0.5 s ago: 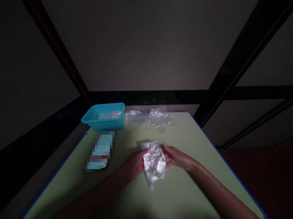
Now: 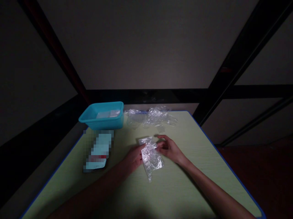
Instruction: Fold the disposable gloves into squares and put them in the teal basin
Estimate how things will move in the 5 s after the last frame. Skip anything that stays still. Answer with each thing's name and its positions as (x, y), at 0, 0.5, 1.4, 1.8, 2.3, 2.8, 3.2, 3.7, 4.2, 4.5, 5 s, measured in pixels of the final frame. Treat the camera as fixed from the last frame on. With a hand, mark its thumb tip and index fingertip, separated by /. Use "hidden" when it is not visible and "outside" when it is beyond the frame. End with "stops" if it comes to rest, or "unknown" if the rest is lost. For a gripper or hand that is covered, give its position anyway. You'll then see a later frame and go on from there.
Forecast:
clear disposable plastic glove: (151, 157) (151, 154) (151, 155) (153, 159) (155, 162) (155, 163) (155, 163) (158, 163) (161, 165) (159, 162) (160, 162)
left hand: (147, 145)/(149, 146) (151, 145)/(150, 146) (143, 153)/(144, 153) (143, 155)/(148, 158) (147, 158)/(149, 162) (143, 163)/(148, 162) (136, 167)/(148, 165) (152, 171)/(158, 156) (159, 188)/(165, 160) (160, 188)/(167, 164) (159, 190)/(169, 167)
right hand: (155, 151)/(156, 138) (154, 150)/(155, 134) (156, 152)/(154, 135) (158, 151)/(153, 141) (156, 151)/(158, 157) (159, 151)/(158, 157) (159, 150)/(158, 156) (166, 142)/(160, 147) (163, 147)/(158, 150) stops

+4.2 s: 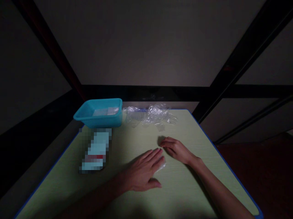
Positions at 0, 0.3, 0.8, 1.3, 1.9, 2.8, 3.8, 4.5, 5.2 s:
clear disposable plastic glove: (161, 165) (159, 161) (160, 162) (151, 164) (152, 165) (154, 163) (156, 165) (150, 146) (150, 146)
left hand: (159, 188)/(165, 160) (160, 188)/(167, 163) (159, 190)/(170, 166) (147, 204)/(155, 172) (148, 204)/(157, 174) (144, 171)/(151, 156) (148, 163)/(149, 154) (145, 149)/(142, 138) (145, 150)/(146, 141)
right hand: (163, 146)/(158, 149) (163, 146)/(158, 150) (164, 146)/(159, 149) (151, 186)/(145, 155) (153, 186)/(148, 155) (156, 158)/(153, 148) (158, 162)/(156, 155) (150, 142)/(154, 136) (150, 142)/(151, 131)

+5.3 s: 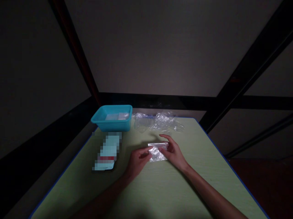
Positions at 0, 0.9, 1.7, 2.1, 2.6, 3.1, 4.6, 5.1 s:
clear disposable plastic glove: (157, 152) (149, 141) (149, 140) (151, 140) (151, 141) (140, 133) (119, 118) (121, 121)
left hand: (153, 156)/(153, 147) (146, 147)/(142, 134) (146, 150)/(140, 138) (148, 150)/(142, 137) (144, 139)/(140, 135) (135, 133)/(130, 131) (130, 134)/(130, 129) (131, 134)/(130, 128)
right hand: (158, 148)/(159, 136) (157, 149)/(160, 138) (145, 148)/(149, 134) (152, 145)/(154, 131) (153, 147)/(145, 131) (141, 135)/(137, 126) (121, 112)/(111, 115) (123, 116)/(112, 119)

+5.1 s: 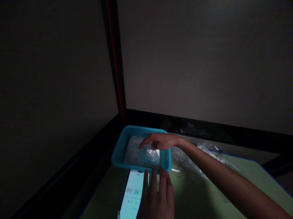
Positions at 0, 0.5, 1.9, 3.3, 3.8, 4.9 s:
clear disposable plastic glove: (151, 155) (151, 157) (153, 157) (155, 147) stops
clear disposable plastic glove: (213, 158) (213, 158) (213, 158) (213, 158) (210, 164) (219, 185)
left hand: (169, 186)/(166, 173) (169, 187)/(167, 173) (169, 186)/(168, 172) (164, 181)/(169, 165) outside/(207, 211) unknown
right hand: (155, 147)/(139, 150) (156, 153)/(139, 147) (156, 150)/(150, 152) (226, 161)/(215, 162) outside/(222, 194) outside

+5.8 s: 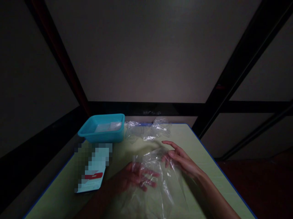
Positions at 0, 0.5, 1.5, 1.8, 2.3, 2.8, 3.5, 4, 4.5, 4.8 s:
clear disposable plastic glove: (156, 182) (151, 179) (149, 190) (148, 188) (150, 183) (152, 174) (153, 182) (149, 182) (145, 182) (145, 183)
left hand: (141, 183)/(140, 181) (142, 170)/(145, 154) (136, 160)/(141, 149) (140, 167)/(141, 152) (141, 165)/(143, 152) (134, 161)/(138, 150) (154, 184)/(160, 172) (163, 207)/(167, 180) (126, 168)/(135, 156) (128, 162)/(130, 163)
right hand: (168, 152)/(162, 144) (165, 164)/(162, 143) (171, 172)/(155, 155) (168, 169)/(156, 157) (168, 167)/(158, 157) (172, 160)/(166, 148) (172, 161)/(167, 152) (153, 169)/(143, 159) (149, 171)/(146, 157) (148, 173)/(146, 158)

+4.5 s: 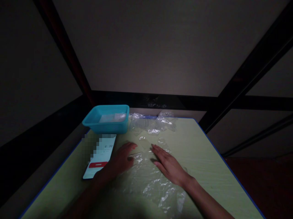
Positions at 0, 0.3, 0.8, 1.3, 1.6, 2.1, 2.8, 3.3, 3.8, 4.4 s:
clear disposable plastic glove: (149, 173) (148, 174) (147, 173) (152, 168) (152, 167) (153, 170) (158, 170) (159, 167) (158, 168) (154, 166)
left hand: (130, 159)/(139, 148) (132, 153)/(135, 155) (121, 143)/(124, 145) (131, 162)/(132, 161) (128, 152)/(130, 156) (139, 158)/(145, 159) (160, 186)/(161, 161) (159, 187)/(162, 162) (148, 189)/(156, 164) outside/(177, 192)
right hand: (153, 163)/(150, 150) (152, 165)/(150, 151) (152, 166)/(150, 151) (158, 164)/(157, 149) (158, 163)/(157, 149) (159, 160)/(156, 148) (160, 161)/(158, 148) (165, 163)/(164, 144) (175, 154)/(174, 138) (168, 168)/(160, 154)

